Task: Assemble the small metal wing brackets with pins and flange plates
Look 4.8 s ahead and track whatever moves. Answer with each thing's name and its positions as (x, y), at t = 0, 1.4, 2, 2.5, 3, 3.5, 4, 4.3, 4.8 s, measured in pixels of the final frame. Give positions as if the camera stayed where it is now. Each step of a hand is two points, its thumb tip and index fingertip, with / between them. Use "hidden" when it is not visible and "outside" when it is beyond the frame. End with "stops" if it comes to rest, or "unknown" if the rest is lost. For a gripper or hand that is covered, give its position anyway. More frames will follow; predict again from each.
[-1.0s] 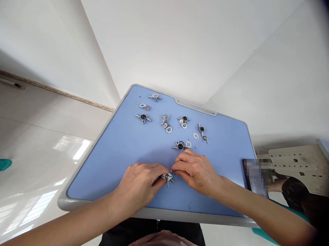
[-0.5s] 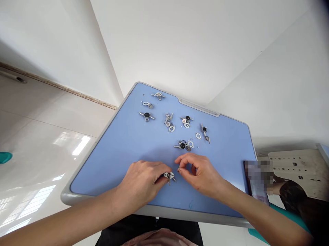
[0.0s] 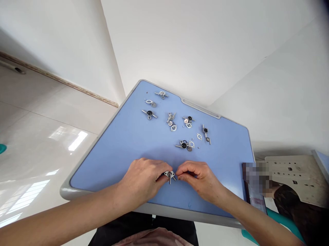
right hand: (178, 173)/(175, 178) (181, 171)/(173, 175) (182, 174)/(173, 173) (178, 179)/(171, 176) (181, 174)/(174, 171) (177, 173)/(173, 174) (178, 172)/(175, 176) (179, 171)/(179, 178) (176, 169)/(179, 175)

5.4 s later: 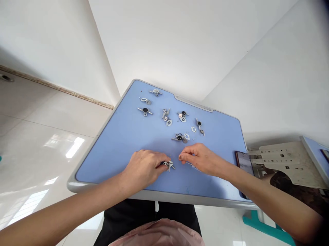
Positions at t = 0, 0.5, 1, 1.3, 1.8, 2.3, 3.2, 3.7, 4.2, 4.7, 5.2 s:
small clear-handled screwdriver: (192, 165) (192, 165) (192, 165) (192, 165) (192, 165) (192, 165) (192, 165) (189, 163) (191, 164) (181, 166) hidden
tiny metal screw: (170, 155) hidden hidden hidden (172, 163) (171, 162) hidden hidden hidden hidden hidden
right hand: (179, 156)/(181, 166) (171, 145)/(165, 146) (170, 149)/(167, 152) (170, 150)/(168, 153) (175, 162)/(171, 165) (176, 162)/(171, 164) (190, 162)/(190, 160) (192, 164)/(187, 161) (193, 160)/(187, 157) (177, 162)/(174, 165) (173, 161)/(172, 163)

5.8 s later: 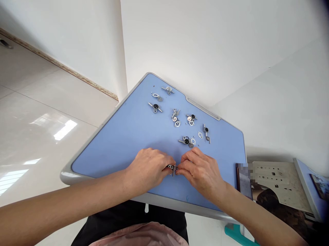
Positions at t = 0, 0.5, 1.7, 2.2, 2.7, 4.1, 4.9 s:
small clear-handled screwdriver: hidden hidden (190, 171) (190, 171) hidden (196, 178) (195, 173)
right hand: (176, 166)/(180, 171) (176, 172)/(180, 174) (178, 168)/(179, 169) (178, 168)/(180, 170) (178, 166)/(178, 172) (202, 179)/(196, 176) (205, 172)/(195, 173)

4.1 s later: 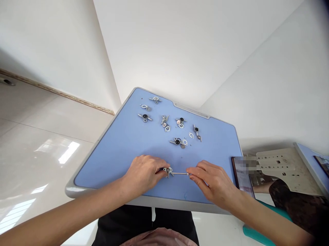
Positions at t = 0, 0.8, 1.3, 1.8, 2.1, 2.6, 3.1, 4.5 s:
small clear-handled screwdriver: (188, 174) (185, 169) (184, 171) stops
right hand: (193, 174)/(188, 173) (193, 167)/(186, 170) (192, 170)/(185, 171) (192, 169)/(185, 171) (190, 170)/(186, 172) (186, 172)/(186, 174) stops

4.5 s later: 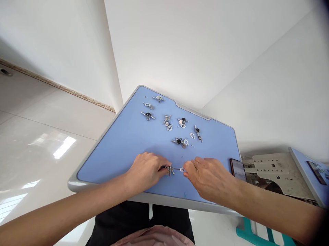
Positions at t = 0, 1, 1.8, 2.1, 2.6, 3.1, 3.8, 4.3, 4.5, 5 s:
metal wing bracket with flange plate: (170, 169) (173, 169) (171, 167) (170, 166) (170, 167) (167, 166) (164, 167) (163, 168) (164, 169) (167, 167)
small clear-handled screwdriver: (183, 169) (211, 183) hidden hidden hidden hidden hidden hidden hidden (185, 159)
left hand: (166, 168)/(170, 169) (158, 151)/(166, 149) (160, 151)/(172, 146) (159, 162)/(166, 157) (166, 163)/(166, 166) (166, 160)/(160, 166) (162, 159)/(156, 167) (158, 159)/(153, 169) (159, 159)/(155, 169) (162, 162)/(161, 167)
right hand: (186, 171)/(191, 173) (210, 159)/(210, 174) (172, 160)/(170, 166) (178, 159)/(176, 164) (175, 163)/(174, 165) (173, 161)/(171, 167) (174, 159)/(169, 167) (169, 158)/(167, 168) (164, 159)/(166, 167) (184, 158)/(179, 157)

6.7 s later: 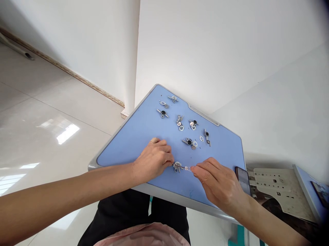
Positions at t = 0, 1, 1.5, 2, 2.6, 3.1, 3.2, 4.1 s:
left hand: (172, 159)/(170, 165) (174, 167)/(179, 162) (177, 166)/(182, 162) (181, 164)/(181, 165) (181, 164)/(179, 165) stops
right hand: (199, 172)/(192, 171) (192, 171)/(195, 176) (210, 169)/(199, 171) (208, 180)/(200, 178) (190, 172)/(200, 177) (193, 169)/(204, 175) (195, 169)/(202, 174) (191, 168)/(198, 174)

